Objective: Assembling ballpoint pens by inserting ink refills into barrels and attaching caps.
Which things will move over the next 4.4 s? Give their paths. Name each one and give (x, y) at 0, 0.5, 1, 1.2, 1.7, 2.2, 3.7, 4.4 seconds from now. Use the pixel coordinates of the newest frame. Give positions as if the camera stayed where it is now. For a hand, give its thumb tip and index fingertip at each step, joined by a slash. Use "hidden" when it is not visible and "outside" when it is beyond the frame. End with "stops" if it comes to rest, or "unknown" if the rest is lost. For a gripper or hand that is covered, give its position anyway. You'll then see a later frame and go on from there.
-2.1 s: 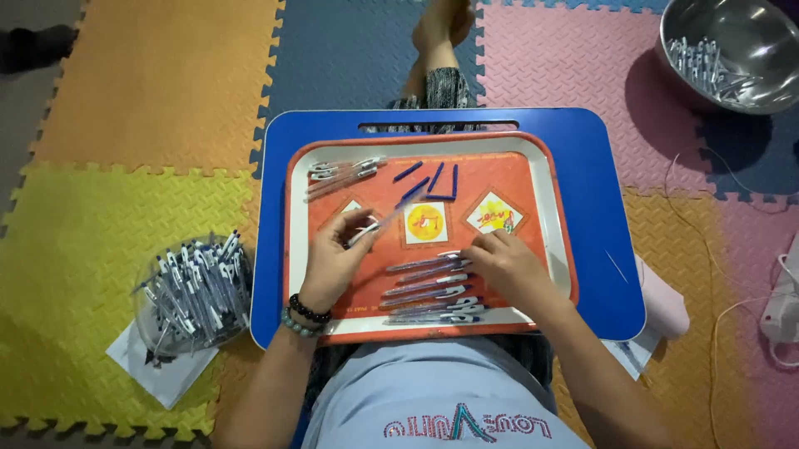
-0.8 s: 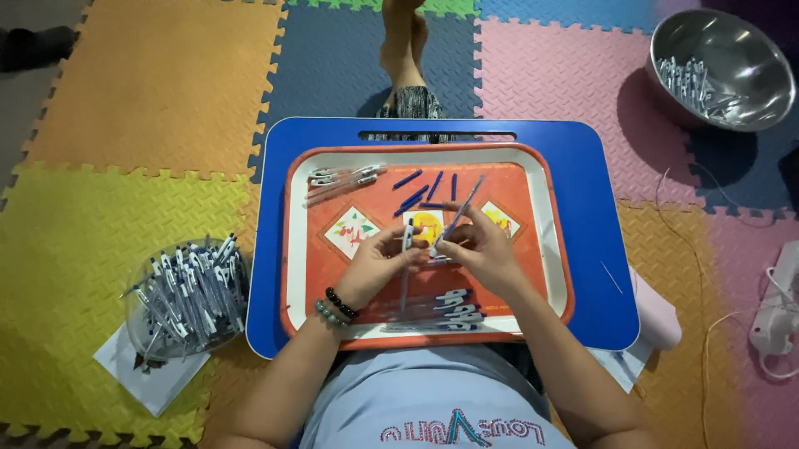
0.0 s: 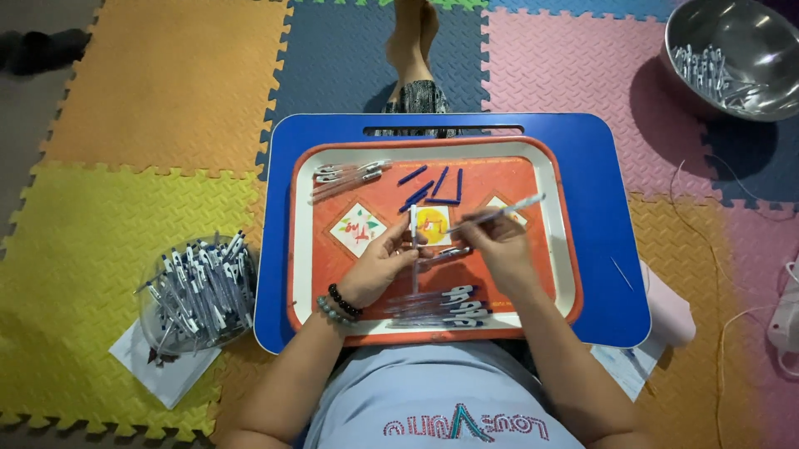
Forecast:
clear pen with white clip: (415, 247) (425, 256) (424, 255) (423, 253) (415, 253) (413, 254) (421, 270) (404, 268)
clear pen with white clip: (497, 213) (482, 240) (481, 239) (476, 247) (436, 256) (429, 270) (452, 275) (452, 275)
short dark blue pen plunger: hidden hidden hidden hidden hidden hidden (447, 231) (450, 167)
left hand: (419, 252)/(413, 211) (427, 263)/(434, 229) (428, 261)/(430, 225) (428, 261)/(429, 223) (417, 250)/(423, 225) (418, 250)/(421, 227) (425, 268)/(434, 243) (413, 250)/(421, 226)
right hand: (459, 224)/(462, 217) (440, 241)/(448, 234) (440, 241)/(450, 236) (433, 242)/(444, 238) (466, 232)/(474, 210) (468, 265)/(460, 262) (442, 216)/(445, 226) (460, 179)/(469, 180)

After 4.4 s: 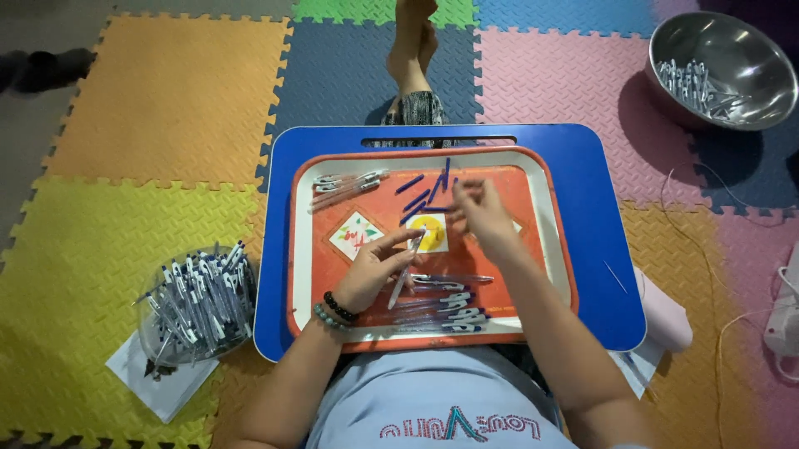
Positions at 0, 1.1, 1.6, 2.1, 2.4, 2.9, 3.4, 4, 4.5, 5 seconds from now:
clear pen with white clip: (403, 272) (393, 269) (399, 253) (347, 191) hidden hidden hidden hidden hidden hidden
clear pen with white clip: (449, 278) (449, 278) (449, 278) (449, 278) (449, 278) (449, 278) (450, 276) (411, 253) (424, 262) (426, 264)
thin blue ink refill: hidden (440, 237) (438, 246) (520, 175) (520, 168) (509, 195) (493, 224) (492, 226) (473, 243) (471, 248)
left hand: (412, 254)/(419, 231) (408, 251)/(412, 251) (416, 235)/(416, 241) (358, 204)/(361, 194) (358, 200)/(366, 175) (353, 210)/(373, 177) (413, 280)/(413, 273) (404, 215)/(411, 212) (427, 260)/(427, 223) (428, 264)/(427, 225)
right hand: (457, 185)/(466, 186) (449, 222)/(447, 229) (443, 232)/(442, 239) (524, 162)/(526, 163) (522, 159)/(523, 161) (509, 190)/(498, 195) (484, 236)/(483, 226) (462, 237)/(464, 229) (436, 250)/(442, 242) (437, 249)/(442, 244)

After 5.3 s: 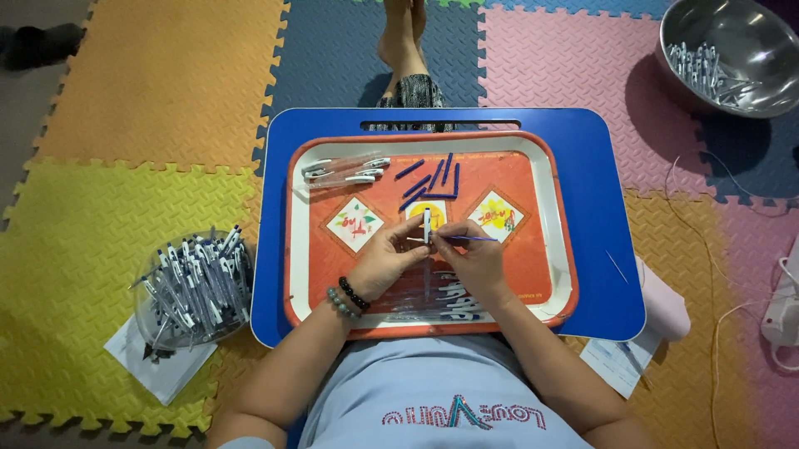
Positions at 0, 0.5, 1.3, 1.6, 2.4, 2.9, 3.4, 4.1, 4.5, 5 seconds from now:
clear pen with white clip: (427, 251) (427, 250) (423, 253) (423, 252) (427, 250) (421, 248) (428, 263) (416, 255) (408, 257) (401, 247)
thin blue ink refill: (468, 238) (467, 235) (479, 231) (474, 238) (463, 248) (457, 182) (467, 187) stops
left hand: (423, 249)/(422, 211) (428, 247)/(426, 211) (426, 237)/(431, 216) (426, 238)/(429, 218) (432, 243)/(426, 212) (423, 236)/(423, 209) (433, 256)/(438, 225) (420, 240)/(427, 219) (414, 239)/(425, 225) (411, 226)/(422, 225)
right hand: (436, 238)/(441, 233) (440, 231)/(446, 224) (447, 231)/(454, 227) (438, 238)/(447, 234) (432, 235)/(438, 235) (446, 214)/(457, 172) (441, 199)/(441, 207) (445, 202)/(435, 209) (461, 185)/(447, 192) (440, 203)/(427, 213)

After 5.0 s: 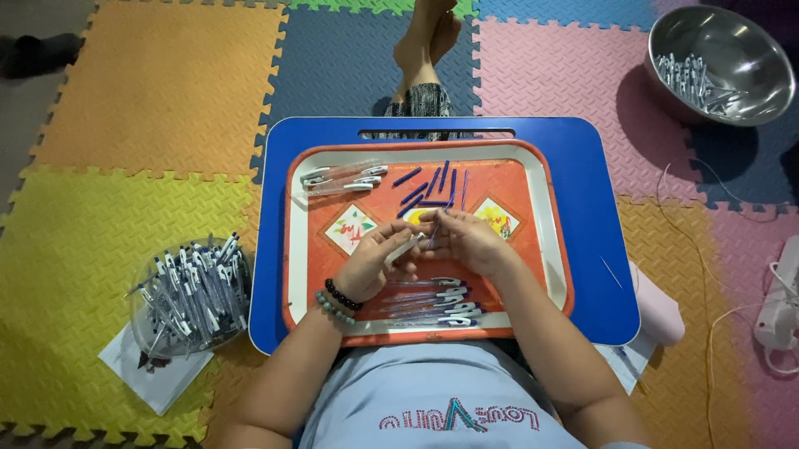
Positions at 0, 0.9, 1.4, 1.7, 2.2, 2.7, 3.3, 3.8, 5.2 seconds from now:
clear pen with white clip: (399, 252) (345, 199) hidden hidden hidden hidden hidden hidden hidden
clear pen with white clip: (423, 283) (423, 283) (423, 283) (426, 281) (402, 245) (400, 236) (412, 239) (414, 240) (422, 258)
thin blue ink refill: (436, 229) (534, 176) (502, 181) (499, 187) (487, 194) (459, 207) (455, 222) (450, 230) (453, 193)
left hand: (410, 231)/(421, 231) (336, 204)/(299, 177) (359, 216)/(339, 178) (433, 284)/(433, 275) (401, 230)/(412, 220) (405, 224)/(409, 209) (419, 236)/(417, 209) (419, 236)/(412, 208) (430, 257)/(436, 233)
right hand: (438, 209)/(425, 218) (530, 169)/(514, 164) (496, 177)/(480, 173) (506, 173)/(478, 189) (464, 193)/(467, 194) (427, 221)/(433, 213) (420, 230)/(425, 219) (418, 226)/(425, 219) (440, 206)/(437, 212)

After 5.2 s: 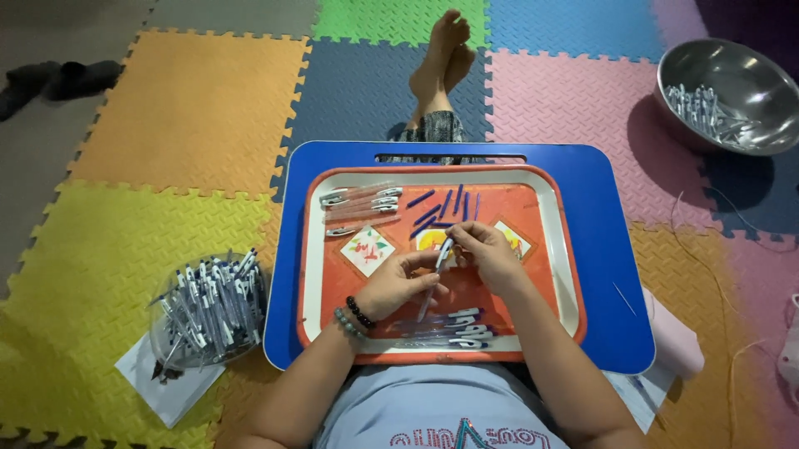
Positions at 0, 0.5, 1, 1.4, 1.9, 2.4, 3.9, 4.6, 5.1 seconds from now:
clear pen with white clip: (434, 278) (428, 298) (426, 285) (426, 286) (421, 288) (410, 281) (354, 208) stops
clear pen with white clip: hidden hidden (438, 317) (438, 317) (438, 317) (438, 317) (438, 317) (424, 261) (427, 259)
thin blue ink refill: hidden (471, 241) (435, 231) (441, 237) (442, 247) (442, 244) (498, 217) (504, 223) (466, 241)
short dark blue pen plunger: (453, 233) (501, 213) (444, 229) hidden hidden hidden (426, 255) stops
left hand: (443, 278)/(448, 254) (433, 297)/(447, 264) (433, 279)/(433, 233) (435, 279)/(435, 229) (430, 271)/(436, 258) (423, 266)/(426, 263) (437, 308)/(466, 282) (429, 254)/(434, 231) (432, 256)/(427, 226)
right hand: (453, 228)/(450, 234) (521, 197)/(509, 201) (448, 225)/(449, 220) (447, 236)/(442, 238) (445, 233)/(444, 232) (434, 252)/(434, 247) (472, 218)/(477, 215) (467, 221)/(472, 220) (432, 249)/(438, 238)

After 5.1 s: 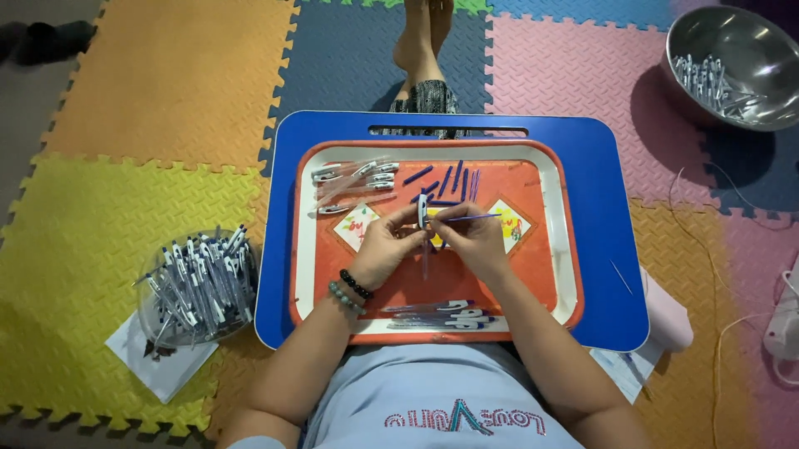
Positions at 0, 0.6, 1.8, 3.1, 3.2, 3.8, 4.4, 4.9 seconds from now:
clear pen with white clip: (424, 236) (426, 238) (434, 271) (423, 266) (422, 268) (405, 260) (352, 192) hidden
thin blue ink refill: (467, 218) (460, 234) (432, 199) stops
thin blue ink refill: hidden hidden hidden (447, 222) (451, 217) (456, 214) (494, 187) (496, 190)
short dark blue pen plunger: hidden hidden (479, 199) hidden hidden (435, 240) stops
left hand: (430, 233)/(424, 202) (432, 231)/(422, 208) (440, 268)/(448, 238) (435, 245)/(444, 223) (434, 247)/(444, 225) (422, 238)/(432, 227) (363, 205)/(369, 185) (360, 204)/(359, 169)
right hand: (430, 226)/(436, 214) (424, 228)/(429, 226) (491, 187)/(483, 191) (450, 210)/(442, 211) (456, 207)/(450, 209) (460, 203)/(458, 204) (484, 193)/(487, 190) (480, 194)/(483, 193)

